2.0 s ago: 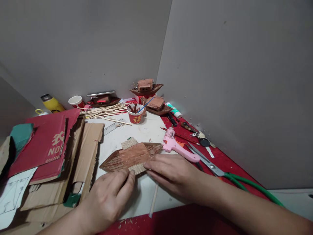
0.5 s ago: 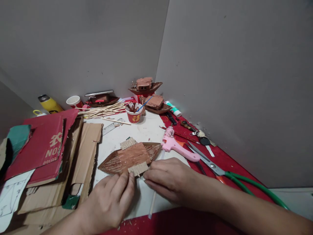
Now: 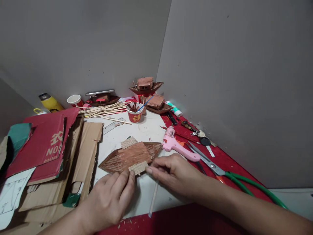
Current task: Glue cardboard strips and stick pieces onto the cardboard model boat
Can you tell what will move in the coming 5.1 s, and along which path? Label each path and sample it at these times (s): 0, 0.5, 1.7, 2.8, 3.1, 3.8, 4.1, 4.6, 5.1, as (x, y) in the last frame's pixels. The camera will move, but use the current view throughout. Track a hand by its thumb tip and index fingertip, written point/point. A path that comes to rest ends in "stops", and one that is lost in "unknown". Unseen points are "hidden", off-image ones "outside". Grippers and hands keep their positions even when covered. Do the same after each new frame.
small corrugated cardboard strip: (138, 168) (143, 174) hidden hidden (138, 165) (138, 165) (139, 164) (141, 185) (131, 169)
left hand: (125, 190)/(135, 177) (120, 168)/(123, 165) (116, 165)/(119, 165) (120, 178)/(126, 169) (124, 189)/(134, 176) (125, 181)/(133, 172) (126, 167)/(122, 175) (141, 191)/(131, 191) (131, 176)/(125, 173)
right hand: (147, 169)/(161, 180) (146, 179)/(152, 185) (140, 176)/(140, 177) (147, 160)/(149, 171) (142, 169)/(149, 178) (142, 162)/(146, 173) (144, 161)/(147, 174) (173, 176)/(172, 188) (232, 189)/(225, 173)

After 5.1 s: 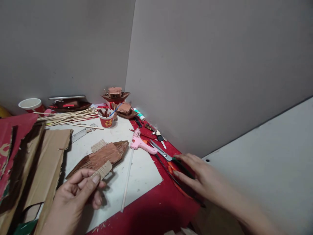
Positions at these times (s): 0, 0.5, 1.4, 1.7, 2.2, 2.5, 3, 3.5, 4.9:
small corrugated cardboard strip: (103, 171) (111, 183) (125, 202) (127, 206) (126, 205) stops
pink hot glue gun: (141, 143) (137, 143) (153, 149) (135, 168) (137, 167) (138, 167) (139, 166) (139, 166) (133, 168)
left hand: (103, 177)/(97, 178) (110, 183)/(110, 181) (119, 209)/(123, 209) (117, 211)/(127, 208) (116, 209)/(126, 207) (116, 207)/(125, 207) stops
right hand: (176, 169)/(172, 159) (145, 149)/(137, 139) (147, 154)/(151, 165) (130, 179)/(124, 183) unknown

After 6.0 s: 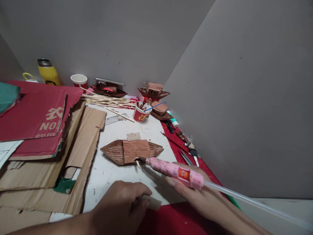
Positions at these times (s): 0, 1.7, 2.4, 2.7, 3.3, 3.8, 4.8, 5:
small corrugated cardboard strip: (153, 202) (150, 188) (143, 172) (143, 167) (142, 161) stops
pink hot glue gun: (177, 172) (197, 163) (191, 161) stops
left hand: (142, 201)/(152, 208) (145, 186)/(144, 177) (141, 165)/(129, 158) (138, 160)/(128, 155) (129, 155)/(121, 144) (132, 157)/(123, 142) (138, 160)/(124, 141) (139, 160)/(124, 141)
right hand: (164, 177)/(152, 165) (187, 166)/(188, 165) (156, 178)/(149, 178) (159, 173)/(152, 172) (156, 169)/(149, 166) (156, 167)/(148, 166) (155, 167)/(147, 163) (153, 167)/(146, 163)

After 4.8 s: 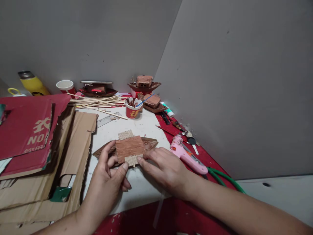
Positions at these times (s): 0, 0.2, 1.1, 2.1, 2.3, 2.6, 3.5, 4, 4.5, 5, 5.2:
brown cardboard model boat: (128, 149) (128, 149) (128, 149) (128, 149) (129, 149) (128, 148) (128, 149) (128, 151) (131, 140) (119, 155) (119, 155)
small corrugated cardboard strip: (133, 160) (133, 160) (133, 160) (135, 160) (135, 160) (135, 160) (132, 159) (127, 163) (124, 142) (101, 158) (100, 157)
left hand: (129, 161)/(116, 143) (130, 161)/(116, 143) (130, 160)/(117, 142) (128, 158)/(116, 141) (129, 157)/(116, 141) (126, 156)/(114, 142) (115, 151)/(103, 139) (103, 145)/(94, 133) (98, 142)/(97, 135) (107, 146)/(116, 137) (109, 147)/(123, 143)
right hand: (146, 165)/(139, 161) (145, 165)/(139, 161) (145, 165)/(138, 161) (152, 155)/(146, 151) (149, 152)/(146, 149) (145, 153)/(144, 153) (154, 139)/(148, 132) (152, 151)/(153, 156) (156, 147)/(157, 146) (148, 185)/(145, 173) (145, 191)/(144, 178)

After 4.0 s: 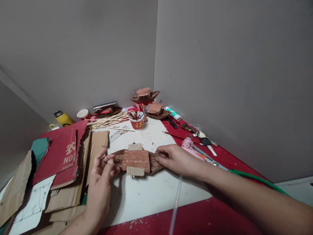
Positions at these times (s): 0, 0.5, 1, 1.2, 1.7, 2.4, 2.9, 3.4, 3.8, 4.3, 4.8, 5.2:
brown cardboard model boat: (136, 161) (138, 150) (128, 165) (127, 165) (125, 166) (135, 172) (140, 184) (142, 183) (143, 184) (143, 185) (145, 186) (147, 186)
small corrugated cardboard strip: (135, 172) (131, 153) (113, 168) (111, 167) (111, 159) (121, 166) (126, 181) hidden hidden hidden hidden hidden
left hand: (113, 158)/(107, 149) (109, 156)/(109, 151) (117, 158)/(123, 150) (118, 159)/(130, 154) (121, 164)/(130, 161) (129, 166)/(135, 160) (116, 178)/(112, 164) (140, 170)/(141, 158) (139, 170)/(142, 159) (141, 172)/(144, 161) (143, 172)/(146, 163) (144, 171)/(145, 163)
right hand: (159, 159)/(161, 163) (158, 154)/(160, 153) (152, 189)/(150, 179) (147, 193)/(149, 183) (148, 180)/(152, 179) (148, 169)/(157, 180) (153, 179)/(162, 187) (152, 177)/(159, 188) (153, 177)/(161, 187) (144, 167)/(148, 167) (147, 167)/(150, 168) (149, 167)/(151, 168)

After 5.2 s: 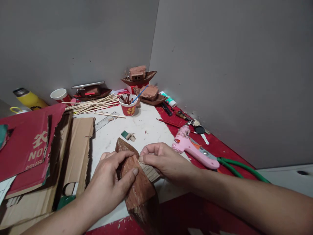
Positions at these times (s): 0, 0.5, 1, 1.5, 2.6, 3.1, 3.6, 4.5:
brown cardboard model boat: (138, 185) (140, 186) (140, 186) (139, 186) (138, 185) (138, 185) (142, 190) (120, 166)
small corrugated cardboard strip: hidden hidden hidden hidden (120, 186) (120, 188) (124, 188) (103, 164)
left hand: (136, 167)/(136, 156) (137, 168)/(136, 155) (135, 168)/(135, 155) (135, 170)/(136, 157) (113, 145)/(113, 138) (109, 152)/(116, 142) (110, 147)/(125, 143) (113, 150)/(127, 150)
right hand: (141, 162)/(143, 162) (143, 161)/(145, 163) (145, 159)/(154, 165) (155, 178)/(159, 184) (154, 148)/(162, 159) (144, 160)/(147, 168) (148, 158)/(154, 167) (161, 128)/(154, 138)

